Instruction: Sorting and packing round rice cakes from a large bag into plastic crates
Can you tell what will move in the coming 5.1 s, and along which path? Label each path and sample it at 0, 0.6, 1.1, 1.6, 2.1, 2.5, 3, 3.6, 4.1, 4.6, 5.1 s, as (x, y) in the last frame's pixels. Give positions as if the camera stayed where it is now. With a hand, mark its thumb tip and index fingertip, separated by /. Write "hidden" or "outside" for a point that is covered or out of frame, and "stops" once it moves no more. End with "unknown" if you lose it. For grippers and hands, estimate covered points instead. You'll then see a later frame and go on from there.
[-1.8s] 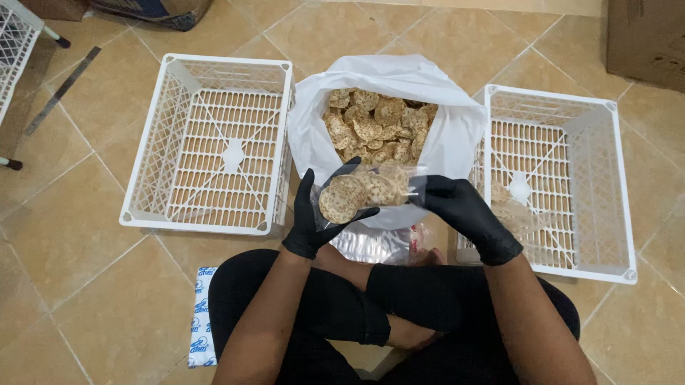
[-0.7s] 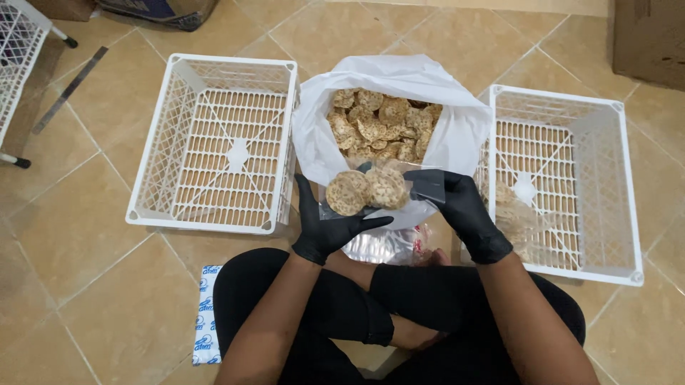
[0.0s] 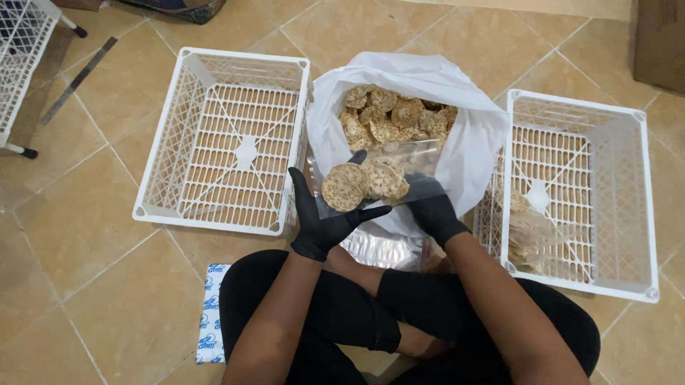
clear plastic pouch of rice cakes: (375, 179) (379, 179) (386, 188) (391, 191) (393, 188) (387, 188) (382, 188) (371, 175) (371, 171) (374, 170) (377, 186)
round rice cake: hidden (474, 153) (453, 182) (446, 190) (431, 177) (409, 181) (404, 180) hidden hidden hidden hidden
left hand: (288, 167)/(358, 153) (302, 157)/(369, 150) (315, 153)/(379, 164) (303, 159)/(371, 163) (290, 179)/(349, 177) (287, 173)/(361, 166) (289, 170)/(370, 157) (283, 164)/(350, 152) (286, 158)/(359, 144) (286, 159)/(361, 145) (297, 164)/(370, 155)
right hand: (398, 192)/(398, 176) (482, 157)/(493, 148) (465, 171)/(469, 159) (461, 178)/(462, 180) (449, 175)/(458, 178) (438, 178)/(436, 188) (428, 182)/(428, 176) (416, 179)/(421, 178) (377, 197)/(387, 190) (392, 180)/(400, 171) (480, 160)/(490, 161)

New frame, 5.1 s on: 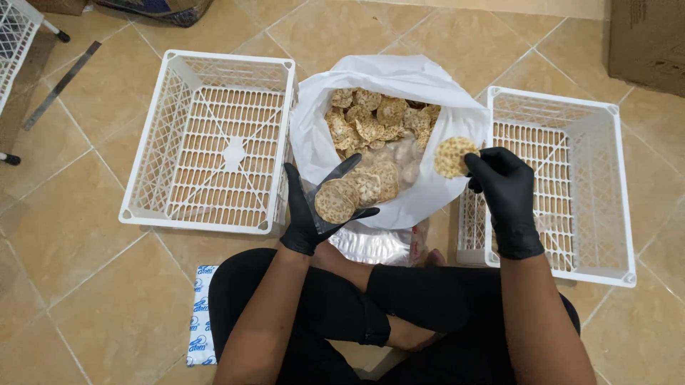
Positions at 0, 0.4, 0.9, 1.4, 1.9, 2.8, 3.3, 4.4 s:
round rice cake: (455, 157) (427, 173) (402, 187) (397, 183) (386, 170) (386, 163) (387, 165) (400, 183)
left hand: (288, 164)/(360, 154) (289, 165)/(359, 154) (287, 171)/(362, 162) (288, 166)/(355, 156) (282, 176)/(343, 148) (268, 160)/(344, 148) (269, 162)/(347, 148) (284, 160)/(366, 163)
right hand: (466, 157)/(476, 158) (443, 168)/(444, 167) (417, 178)/(419, 171) (431, 170)/(416, 176) (416, 162)/(414, 149) (390, 190)/(397, 194) (401, 174)/(403, 165) (445, 168)/(450, 166)

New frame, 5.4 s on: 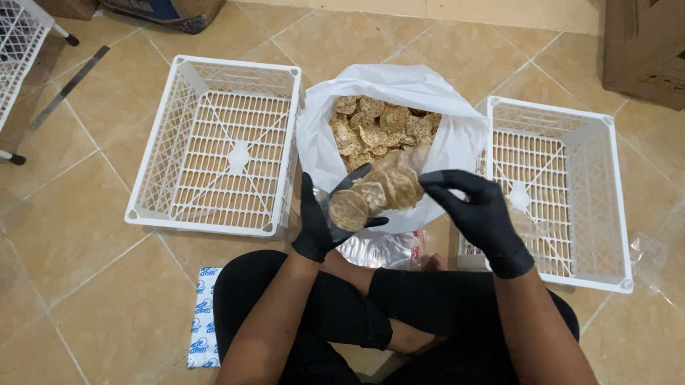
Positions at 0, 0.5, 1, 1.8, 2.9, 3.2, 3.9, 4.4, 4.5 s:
clear plastic pouch of rice cakes: (379, 192) (406, 203) (417, 217) (538, 181) (492, 194) (483, 205) (492, 199) (493, 193) (492, 193)
left hand: (303, 169)/(370, 161) (369, 208)/(386, 183) (417, 211)/(414, 195) (549, 163)/(552, 161) (491, 191)/(488, 190) (535, 222)/(531, 211) (510, 257)/(512, 254) (510, 254)/(509, 243) (503, 253)/(505, 242)
right hand: (424, 188)/(422, 181) (426, 181)/(424, 180) (440, 211)/(442, 210) (571, 174)/(573, 165) (503, 179)/(487, 172) (494, 188)/(482, 184) (503, 185)/(486, 178) (522, 166)/(500, 171) (525, 165)/(501, 171)

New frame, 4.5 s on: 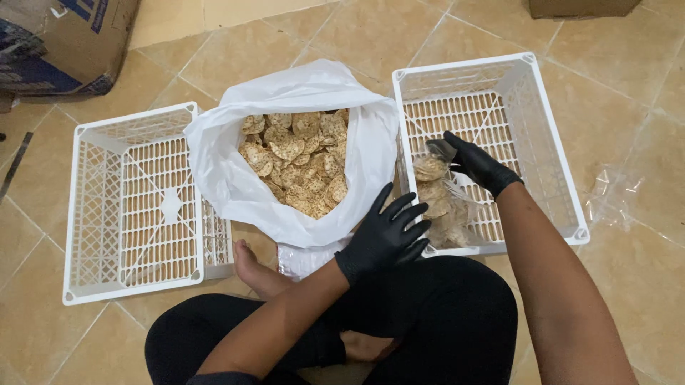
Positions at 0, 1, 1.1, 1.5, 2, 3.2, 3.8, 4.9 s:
clear plastic pouch: hidden hidden hidden (357, 240) (324, 248) (319, 232) (293, 203) (309, 200)
left hand: (427, 237)/(425, 226) (318, 245)/(313, 247) (316, 248)/(311, 250) (312, 236)/(311, 236) (315, 247)/(311, 217) (307, 227)/(313, 226) (281, 214)/(279, 214) (298, 216)/(293, 214)
right hand: (446, 132)/(431, 142) (367, 233)/(373, 235) (356, 232)/(369, 224) (357, 240)/(369, 230) (338, 234)/(334, 218) (322, 224)/(328, 223) (308, 198)/(316, 192) (344, 161)/(348, 143)

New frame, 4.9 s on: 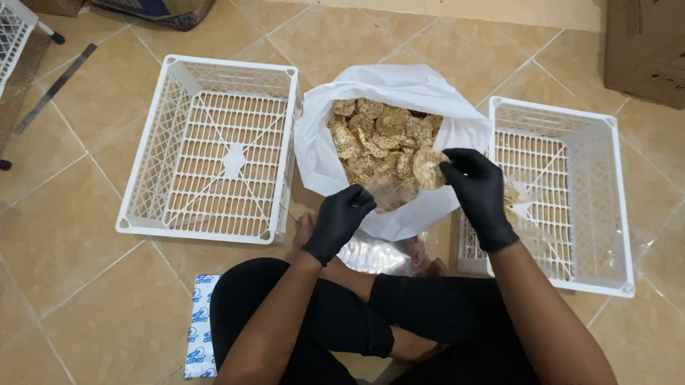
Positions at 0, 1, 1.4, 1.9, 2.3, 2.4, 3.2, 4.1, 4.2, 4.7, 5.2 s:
clear plastic pouch: (390, 192) (396, 205) (394, 206) (392, 214) (392, 221) (391, 224) (380, 198) (373, 189) (374, 190) (386, 192) (385, 193)
round rice cake: (430, 168) (418, 199) (415, 198) (392, 210) (393, 225) (389, 229) (365, 230) (355, 219) (355, 219) hidden hidden
left hand: (375, 204)/(370, 201) (381, 217)/(377, 215) (383, 220)/(379, 218) (382, 216)/(382, 215) (379, 204)/(391, 204) (378, 204)/(393, 204) (369, 193)/(376, 192) (366, 185)/(369, 189) (364, 186)/(369, 189) (371, 200)/(375, 197) (371, 202)/(372, 196)
right hand: (441, 165)/(450, 150) (418, 189)/(419, 185) (421, 193)/(420, 192) (405, 204)/(406, 200) (405, 200)/(393, 207) (395, 216)/(390, 212) (445, 159)/(420, 150) (405, 179)/(409, 180) (410, 176)/(415, 174) (462, 166)/(463, 150) (463, 167)/(465, 155)

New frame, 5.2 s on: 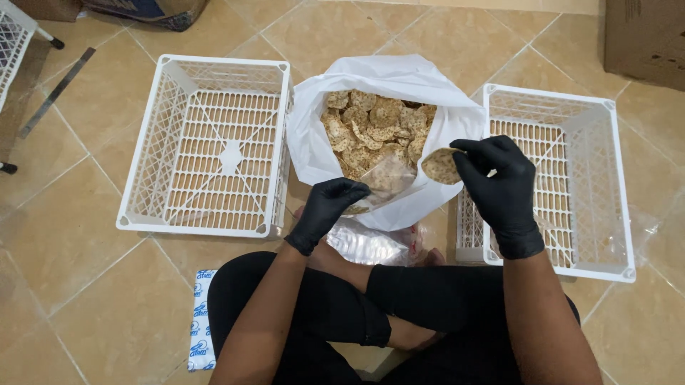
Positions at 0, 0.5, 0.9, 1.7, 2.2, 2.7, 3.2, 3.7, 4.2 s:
clear plastic pouch: (380, 184) (384, 195) (383, 196) (383, 186) (379, 186) (376, 185) (375, 184) (357, 169) (362, 169)
round rice cake: hidden hidden (358, 221) (359, 206) (348, 191) (342, 200) (347, 199) (325, 185) (330, 187)
round rice cake: (442, 166) (417, 184) (400, 182) (398, 173) (384, 190) (369, 188) (363, 186) (338, 168) (343, 171)
left hand: (366, 193)/(367, 187) (370, 196)/(373, 191) (368, 193)/(376, 188) (316, 158)/(368, 166) (307, 163)/(360, 161) (303, 168)/(362, 167) (297, 166)/(362, 159) (274, 159)/(336, 144) (280, 160)/(340, 146)
right hand: (455, 153)/(457, 141) (426, 172)/(426, 161) (419, 175)/(426, 171) (421, 163)/(424, 154) (409, 172)/(423, 166) (416, 167)/(421, 160) (420, 166)/(422, 155) (393, 171)/(395, 157) (395, 176)/(401, 172)

